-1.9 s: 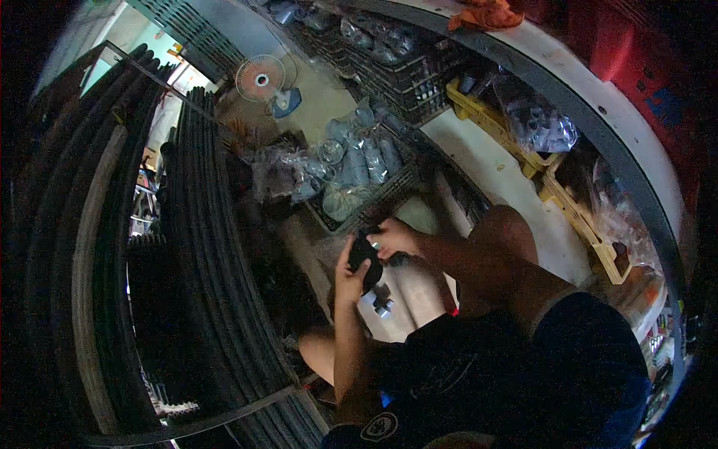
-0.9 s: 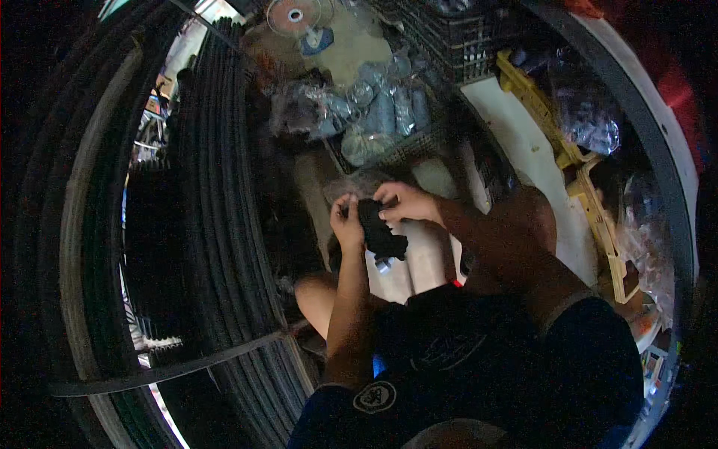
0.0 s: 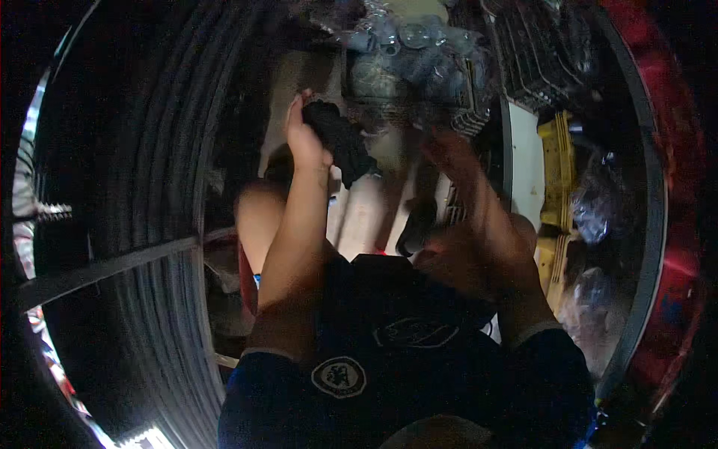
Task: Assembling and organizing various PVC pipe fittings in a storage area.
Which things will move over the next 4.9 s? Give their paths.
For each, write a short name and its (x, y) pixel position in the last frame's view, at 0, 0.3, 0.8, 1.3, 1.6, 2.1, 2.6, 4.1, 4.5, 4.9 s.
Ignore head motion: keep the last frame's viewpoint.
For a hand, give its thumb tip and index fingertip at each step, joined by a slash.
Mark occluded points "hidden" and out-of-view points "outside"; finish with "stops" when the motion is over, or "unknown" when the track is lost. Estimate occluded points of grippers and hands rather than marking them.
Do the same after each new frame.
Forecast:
black cloth with white stripe: (339, 139) (332, 104) (389, 164) (383, 158) (375, 150) (369, 173) (304, 119) (337, 138) (347, 140) (346, 138)
grey PVC pipe fitting: hidden hidden hidden (413, 143) (385, 134) (397, 142) (402, 140) hidden hidden hidden
left hand: (299, 100)/(311, 92) (317, 109)/(317, 88) (396, 151)/(407, 112) (368, 125)/(383, 124) (371, 132)/(374, 118) (362, 121)/(371, 121) (284, 100)/(287, 99) (333, 140)/(326, 130) (333, 137)/(344, 135) (337, 132)/(352, 129)
right hand: (432, 129)/(428, 129) (407, 103)/(407, 95) (416, 155)/(420, 132) (400, 150)/(410, 134) (376, 159)/(388, 141) (391, 160)/(402, 124) (410, 128)/(421, 121) (392, 165)/(387, 159) (358, 154)/(351, 147) (307, 121)/(300, 115)

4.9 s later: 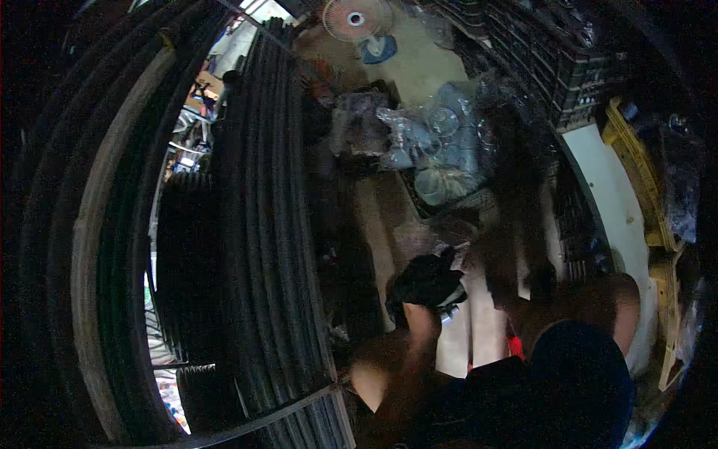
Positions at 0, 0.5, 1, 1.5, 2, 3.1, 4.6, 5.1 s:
black cloth with white stripe: (426, 283) (433, 257) (430, 253) (452, 258) (442, 258) (465, 280) (454, 275) (462, 280)
grey PVC pipe fitting: hidden hidden (495, 237) (472, 272) (461, 270) (467, 288) (468, 287) (478, 281)
left hand: (415, 283)/(430, 270) (416, 259)/(430, 250) (415, 254)/(433, 241) (426, 259)/(444, 249) (426, 249)/(443, 245) (447, 253)/(444, 248) (434, 257)/(447, 251) (447, 259)/(456, 258)
right hand: (393, 267)/(386, 262) (411, 290)/(405, 283) (510, 263)/(506, 254) (469, 281)/(483, 274) (476, 287)/(486, 275) (478, 298)/(463, 278) (476, 299)/(465, 279) (479, 272)/(472, 264)

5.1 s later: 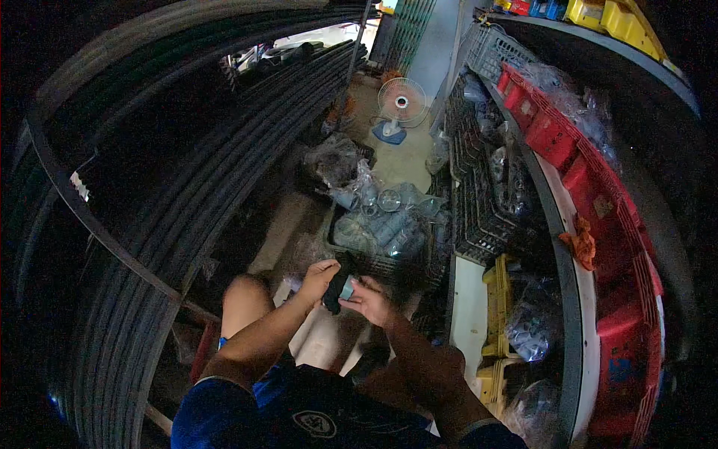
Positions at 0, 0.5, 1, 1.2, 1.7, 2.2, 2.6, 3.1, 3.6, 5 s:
black cloth with white stripe: (335, 285) (334, 286) (344, 289) (334, 289) (347, 297) (335, 286) (338, 283) (333, 283) (329, 277) (338, 282)
grey PVC pipe fitting: (348, 290) (343, 288) (354, 289) (345, 288) (361, 282) (347, 282) (352, 281) (346, 285) (353, 280) (350, 273)
right hand: (354, 282)/(350, 277) (341, 299)/(347, 280) (348, 295)/(351, 279) (342, 297)/(348, 275) (353, 289)/(365, 271) (342, 291)/(354, 273) (348, 288)/(355, 278) (349, 279)/(346, 283) (345, 292)/(359, 270) (349, 286)/(356, 273)

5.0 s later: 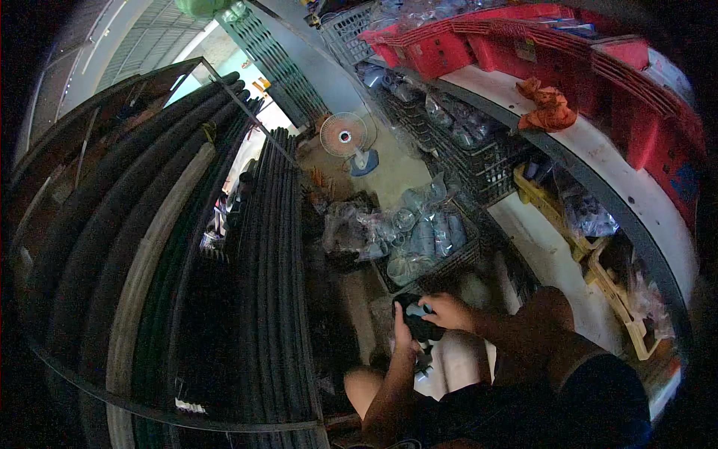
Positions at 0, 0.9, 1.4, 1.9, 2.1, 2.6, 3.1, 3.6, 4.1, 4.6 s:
black cloth with white stripe: (416, 321) (411, 323) (417, 306) (424, 324) (429, 312) (421, 320) (415, 325) (422, 316) (406, 313) (416, 312)
grey PVC pipe fitting: (417, 309) (421, 317) (438, 310) (437, 324) (453, 305) (430, 313) (427, 309) (440, 309) (429, 316) hidden
left hand: (397, 303)/(415, 300) (407, 305)/(409, 311) (424, 307)/(418, 301) (396, 317)/(403, 318) (425, 304)/(417, 301) (405, 300)/(415, 307) (406, 299)/(414, 300) (417, 296)/(423, 300) (405, 301)/(407, 303) (411, 295)/(413, 297)
right hand: (425, 317)/(422, 304) (428, 325)/(426, 315) (434, 303)/(438, 310) (428, 328)/(431, 320) (446, 301)/(450, 309) (428, 317)/(425, 307) (430, 315)/(429, 306) (435, 316)/(436, 308) (429, 309)/(432, 313) (433, 308)/(431, 298)

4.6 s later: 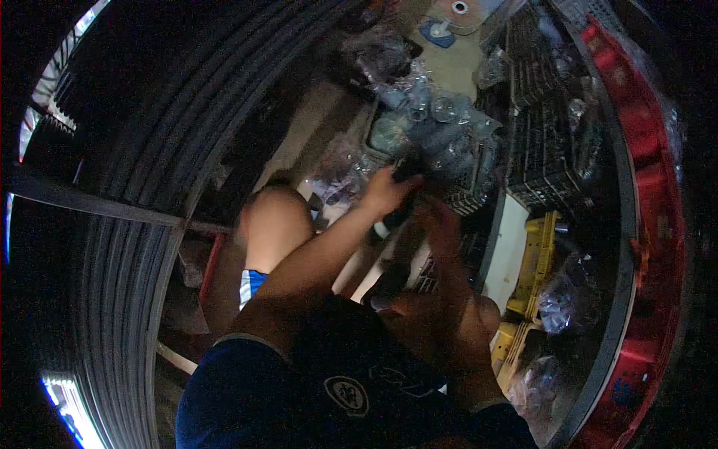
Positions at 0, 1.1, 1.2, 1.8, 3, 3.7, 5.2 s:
black cloth with white stripe: (402, 193) (252, 152) (257, 147) (287, 143) (391, 190) (388, 200) (375, 200)
grey PVC pipe fitting: hidden (314, 201) (314, 201) (326, 210) (521, 246) (498, 251) (476, 238)
left hand: (420, 177)/(412, 177) (220, 137)/(242, 125) (224, 137)/(244, 123) (248, 153)/(285, 130) (393, 165)/(410, 168) (391, 161)/(402, 172) (388, 172)/(389, 178)
right hand: (420, 210)/(423, 196) (345, 197)/(346, 193) (344, 210)/(346, 204) (330, 231)/(323, 227) (420, 200)/(438, 206) (406, 221)/(421, 191) (394, 216)/(411, 188)

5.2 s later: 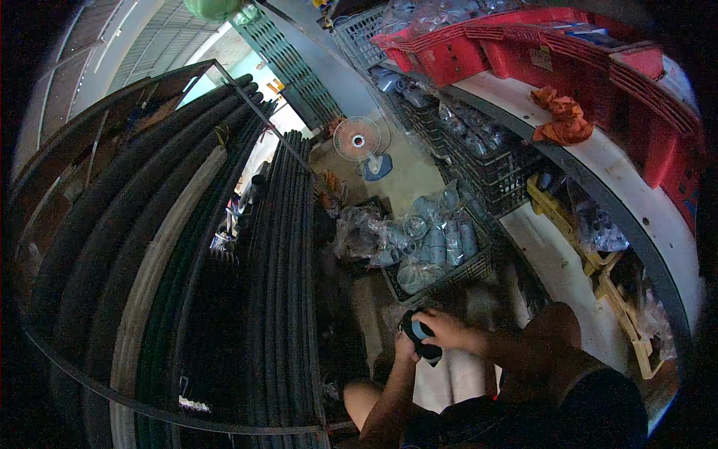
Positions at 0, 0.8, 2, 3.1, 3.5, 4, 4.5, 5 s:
black cloth with white stripe: (420, 339) (419, 348) (423, 339) (423, 339) (422, 333) (390, 320) (417, 324) (415, 333)
grey PVC pipe fitting: (421, 329) (420, 334) (427, 325) (420, 321) (417, 310) (422, 296) (427, 321) (413, 320)
left hand: (406, 319)/(416, 319) (412, 328)/(412, 326) (410, 315)/(419, 319) (404, 317)/(410, 319) (396, 313)/(410, 311) (362, 327)/(375, 306) (420, 319)/(415, 307) (397, 316)/(408, 311)
right hand: (424, 342)/(415, 319) (417, 345)/(414, 326) (429, 337)/(425, 312) (423, 334)/(418, 309) (419, 318)/(420, 296) (426, 303)/(427, 277) (428, 331)/(421, 304) (423, 332)/(424, 317)

